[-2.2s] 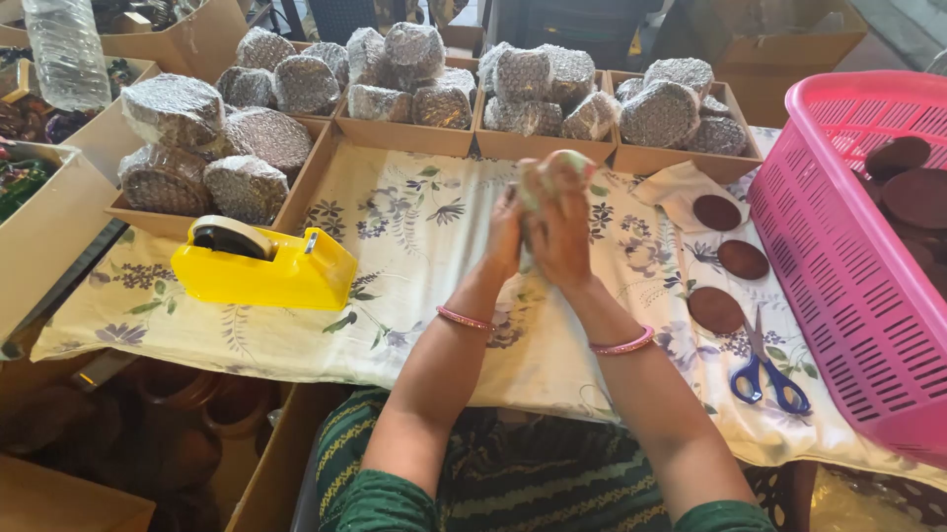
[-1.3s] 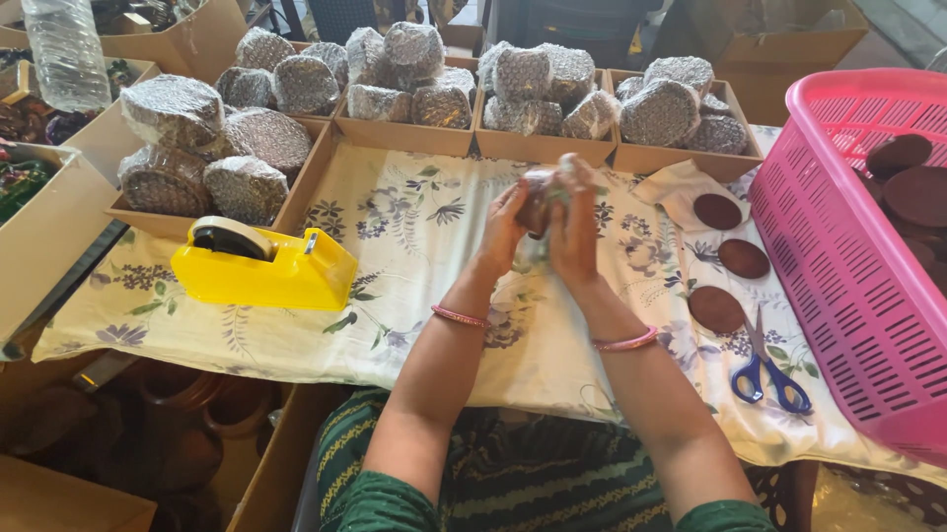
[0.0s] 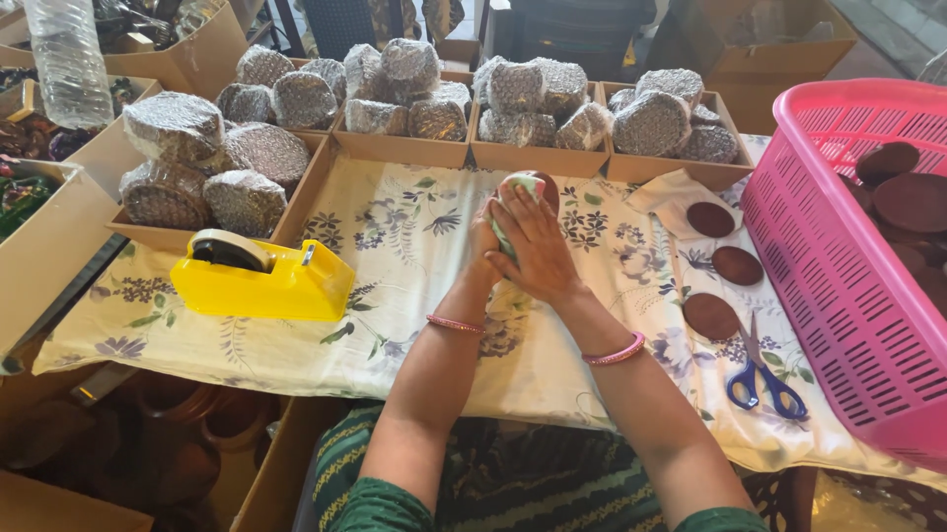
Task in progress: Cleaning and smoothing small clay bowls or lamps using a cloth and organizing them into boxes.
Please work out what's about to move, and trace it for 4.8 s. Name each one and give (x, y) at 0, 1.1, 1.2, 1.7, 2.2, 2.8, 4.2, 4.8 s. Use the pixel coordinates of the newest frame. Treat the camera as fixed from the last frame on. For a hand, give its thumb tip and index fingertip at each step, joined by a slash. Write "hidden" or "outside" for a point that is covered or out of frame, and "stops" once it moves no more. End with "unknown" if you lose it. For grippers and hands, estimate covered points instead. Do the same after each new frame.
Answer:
round brown clay bowl: (530, 199) (543, 230) (548, 222) (545, 235) (539, 232) (541, 228) (541, 208) (546, 204)
pale green wiping cloth: (513, 207) (557, 219) (568, 222) (562, 225) (555, 221) (560, 219) (558, 242) (588, 194)
left hand: (490, 196)/(518, 181) (543, 208)/(554, 208) (546, 206)/(558, 206) (552, 249)/(561, 221) (548, 249)/(559, 214) (548, 238)/(555, 216) (540, 208)/(541, 189) (525, 194)/(540, 182)
right hand: (488, 253)/(495, 200) (567, 195)/(567, 183) (582, 189)/(568, 195) (572, 200)/(566, 198) (555, 206)/(551, 194) (563, 197)/(561, 188) (577, 192)/(559, 202) (578, 194)/(610, 159)

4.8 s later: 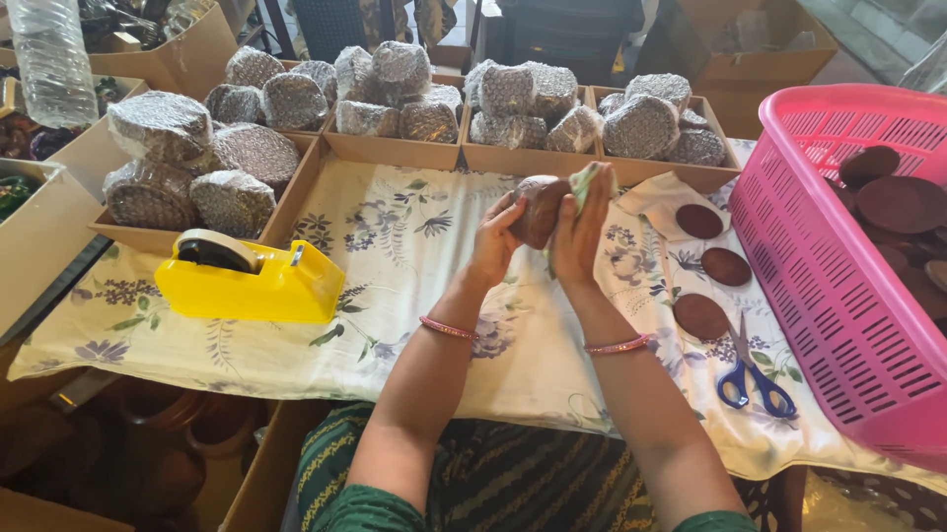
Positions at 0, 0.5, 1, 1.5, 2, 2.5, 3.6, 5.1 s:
round brown clay bowl: (539, 210) (540, 202) (544, 224) (545, 222) (508, 209) (520, 229) (532, 225) (522, 236)
pale green wiping cloth: (580, 199) (515, 214) (571, 215) (569, 218) (503, 212) (531, 226) (537, 236) (535, 247)
left hand: (518, 200)/(532, 188) (489, 194)/(527, 186) (562, 237)/(556, 211) (568, 251)/(561, 229) (476, 187)/(513, 191) (509, 197)/(527, 200) (535, 210)/(539, 210) (515, 201)/(530, 209)
right hand: (571, 199)/(602, 166) (495, 239)/(498, 194) (584, 191)/(585, 178) (581, 193)/(578, 191) (500, 240)/(499, 213) (550, 204)/(553, 184) (554, 203)/(547, 188) (559, 201)/(545, 197)

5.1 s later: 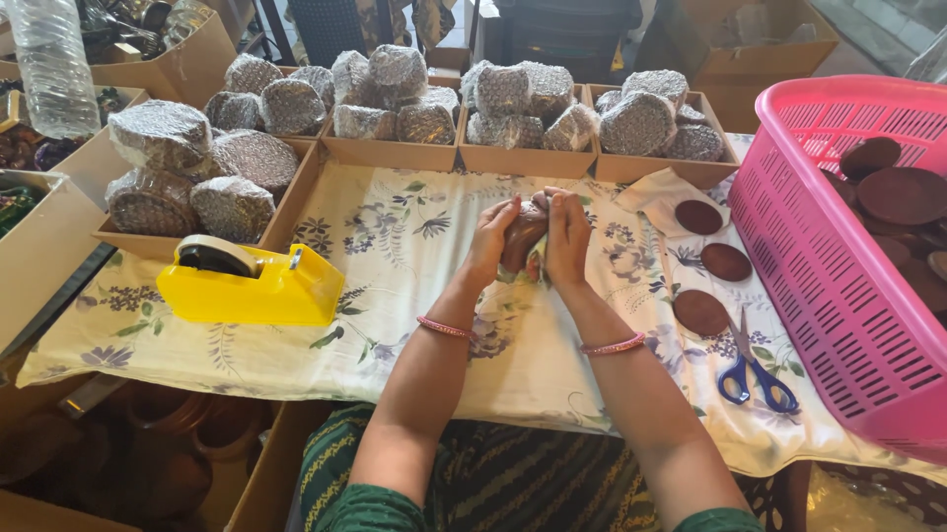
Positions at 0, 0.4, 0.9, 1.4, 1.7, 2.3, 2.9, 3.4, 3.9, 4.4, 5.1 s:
round brown clay bowl: (522, 233) (509, 212) (518, 224) (525, 218) (511, 215) (520, 221) (538, 210) (536, 222) (524, 214) (532, 216) (533, 222)
pale green wiping cloth: (536, 244) (534, 206) (539, 199) (544, 203) (532, 187) (547, 188) (556, 234) (554, 227) (540, 195) (543, 229) (551, 216)
left hand: (514, 198)/(530, 206) (472, 186)/(499, 181) (515, 197)/(529, 189) (537, 207)/(541, 202) (503, 192)/(517, 176) (514, 194)/(534, 199) (552, 230)/(554, 212) (546, 254)/(544, 225) (538, 239)/(534, 222) (540, 220)/(552, 215) (539, 213)/(546, 204)
right hand: (559, 198)/(545, 193) (523, 214)/(545, 168) (522, 214)/(521, 192) (550, 200)/(543, 184) (508, 220)/(505, 189) (527, 208)/(525, 188) (576, 190)/(566, 181) (559, 199)/(555, 189) (528, 223)/(516, 208) (554, 201)/(549, 185) (557, 200)/(566, 175)

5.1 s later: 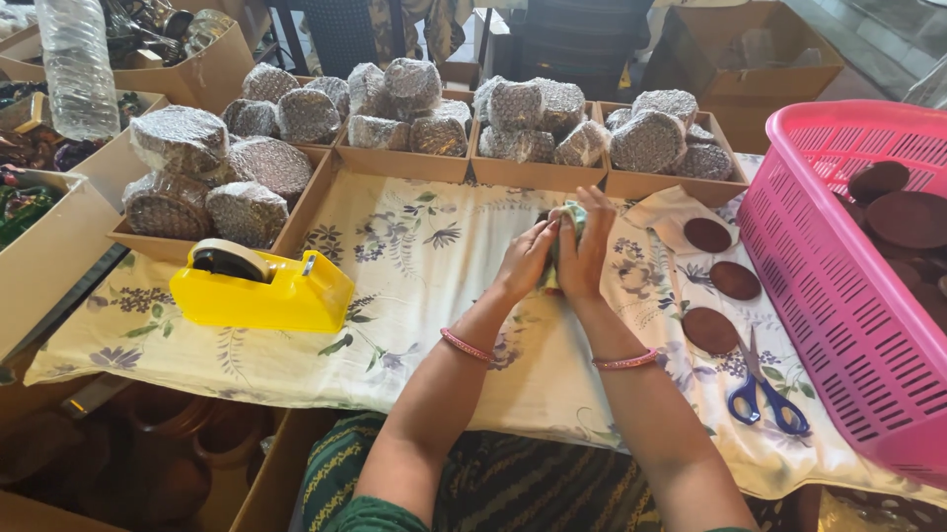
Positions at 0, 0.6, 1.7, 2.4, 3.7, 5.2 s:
round brown clay bowl: (545, 236) (519, 240) (519, 220) (515, 223) (525, 222) (546, 230)
pale green wiping cloth: (564, 231) (537, 215) (530, 234) (521, 237) (539, 207) (546, 237)
left hand: (550, 228)/(557, 218) (503, 215)/(523, 211) (509, 214)/(522, 209) (482, 218)/(498, 210) (498, 208)/(516, 197) (551, 217)/(556, 217)
right hand: (570, 215)/(580, 191) (523, 236)/(518, 224) (525, 230)/(528, 202) (506, 245)/(509, 230) (511, 245)/(506, 212) (563, 219)/(555, 204)

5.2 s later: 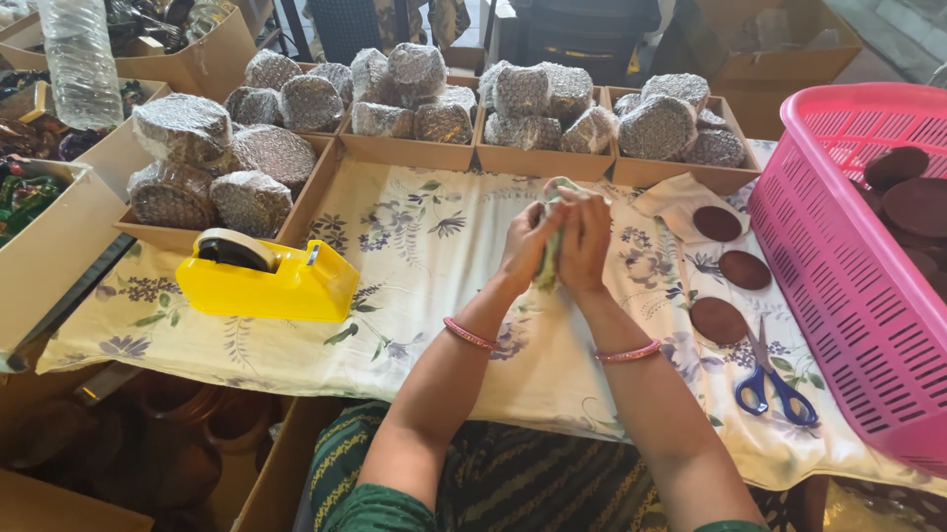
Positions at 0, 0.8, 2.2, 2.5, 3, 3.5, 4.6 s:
round brown clay bowl: (553, 219) (528, 221) (553, 232) (549, 225) (521, 206) (490, 202) (507, 205)
pale green wiping cloth: (553, 226) (551, 192) (566, 199) (575, 217) (539, 191) (514, 218) (524, 209)
left hand: (559, 205)/(564, 206) (498, 189)/(543, 185) (585, 231)/(564, 212) (534, 196)/(522, 221) (495, 187)/(528, 178) (441, 189)/(478, 180) (485, 193)/(494, 184)
right hand: (571, 207)/(563, 193) (519, 219)/(531, 186) (571, 203)/(570, 201) (596, 205)/(575, 195) (519, 236)/(517, 202) (508, 258)/(505, 250) (515, 239)/(514, 210)

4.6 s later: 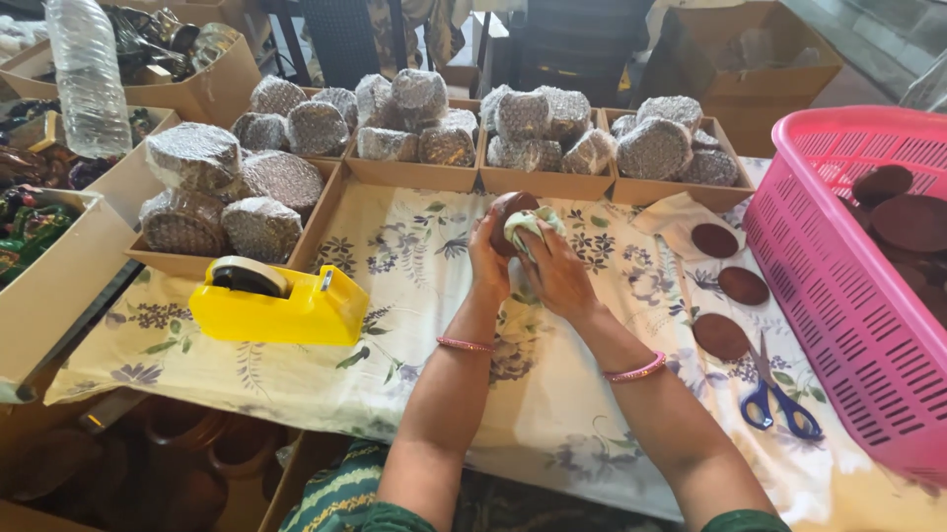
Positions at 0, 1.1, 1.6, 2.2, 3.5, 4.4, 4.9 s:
round brown clay bowl: (512, 223) (508, 212) (542, 239) (534, 212) (523, 226) (534, 220) (530, 244)
pale green wiping cloth: (531, 228) (550, 216) (569, 220) (545, 219) (562, 231) (539, 235) (559, 233)
left hand: (490, 212)/(499, 202) (467, 209)/(496, 194) (530, 213)/(552, 212) (488, 203)/(532, 199) (484, 208)/(499, 202) (472, 204)/(524, 200) (490, 205)/(532, 213)
right hand: (522, 256)/(521, 228) (548, 256)/(534, 219) (554, 242)/(563, 204) (520, 264)/(515, 233) (563, 251)/(561, 230) (521, 257)/(526, 235) (543, 238)/(547, 224)

